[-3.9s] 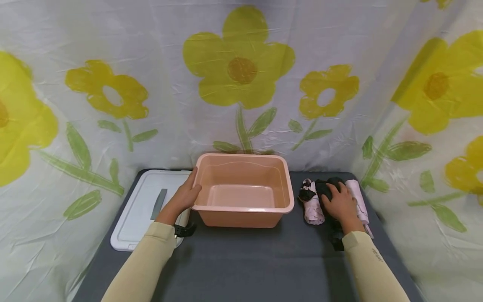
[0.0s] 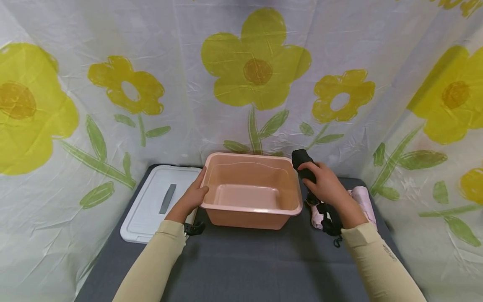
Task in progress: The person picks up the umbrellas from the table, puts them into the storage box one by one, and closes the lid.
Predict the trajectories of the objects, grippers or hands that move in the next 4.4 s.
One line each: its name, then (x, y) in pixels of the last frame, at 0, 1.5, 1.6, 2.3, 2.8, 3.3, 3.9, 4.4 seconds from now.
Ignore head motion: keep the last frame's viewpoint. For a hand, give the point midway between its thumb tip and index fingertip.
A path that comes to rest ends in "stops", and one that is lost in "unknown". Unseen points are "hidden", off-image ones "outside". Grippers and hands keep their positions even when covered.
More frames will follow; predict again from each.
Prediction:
black folded umbrella: (307, 170) (268, 166) (267, 166) (255, 168) (247, 169) (242, 171) (238, 176) (235, 179)
right hand: (297, 174) (259, 166) (257, 166) (246, 169) (240, 173) (235, 177) (232, 181) (231, 184)

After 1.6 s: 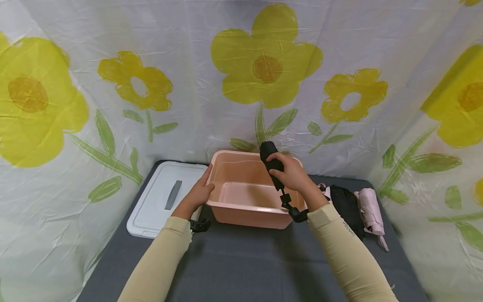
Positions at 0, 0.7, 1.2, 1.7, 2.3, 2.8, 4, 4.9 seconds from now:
black folded umbrella: (274, 165) (262, 167) (254, 168) (248, 170) (244, 174) (241, 177) (232, 193) (232, 193)
right hand: (264, 165) (253, 168) (247, 172) (241, 176) (238, 179) (236, 182) (230, 176) (238, 175)

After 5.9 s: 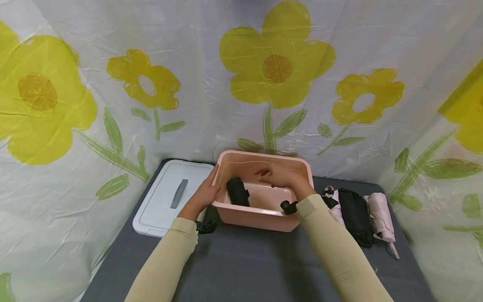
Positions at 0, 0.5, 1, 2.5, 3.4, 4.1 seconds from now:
right hand: (252, 176) (258, 177) (267, 179) (296, 182) (312, 185) (319, 191)

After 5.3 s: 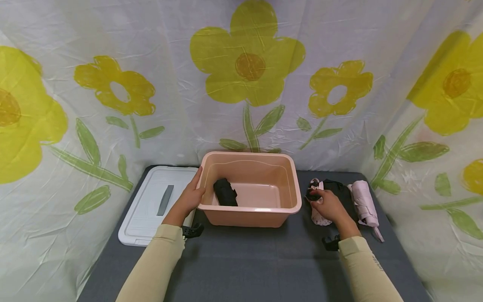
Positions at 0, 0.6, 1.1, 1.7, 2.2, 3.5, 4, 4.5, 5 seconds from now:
pink and black folded umbrella: (318, 204) (318, 204) (317, 203) (313, 202) (312, 201) (314, 198) (314, 193) (314, 186) (314, 178)
right hand: (306, 196) (306, 199) (304, 199) (299, 203) (298, 203) (303, 198) (305, 191) (304, 185) (305, 181)

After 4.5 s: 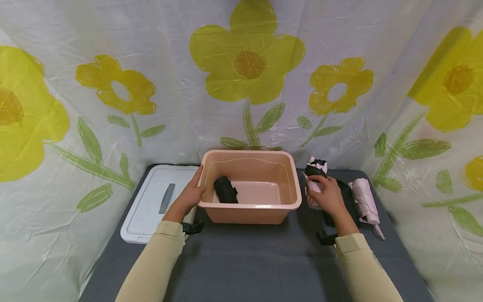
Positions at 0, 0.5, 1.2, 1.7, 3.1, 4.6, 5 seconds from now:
pink and black folded umbrella: (315, 184) (314, 176) (309, 170) (300, 167) (269, 168) (257, 169) (254, 173)
right hand: (305, 183) (305, 179) (300, 174) (290, 172) (260, 174) (248, 176) (246, 178)

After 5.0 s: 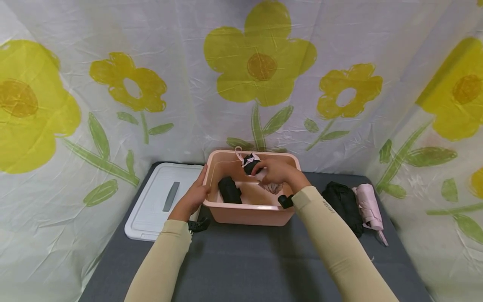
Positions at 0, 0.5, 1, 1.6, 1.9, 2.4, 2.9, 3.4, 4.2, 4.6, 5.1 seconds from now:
pink and black folded umbrella: (260, 174) (259, 177) (258, 180) (255, 181) (251, 190) stops
right hand: (253, 179) (252, 182) (250, 183) (250, 186) (243, 180) (252, 178) (250, 177) (256, 177) (271, 174) (277, 173) (289, 176)

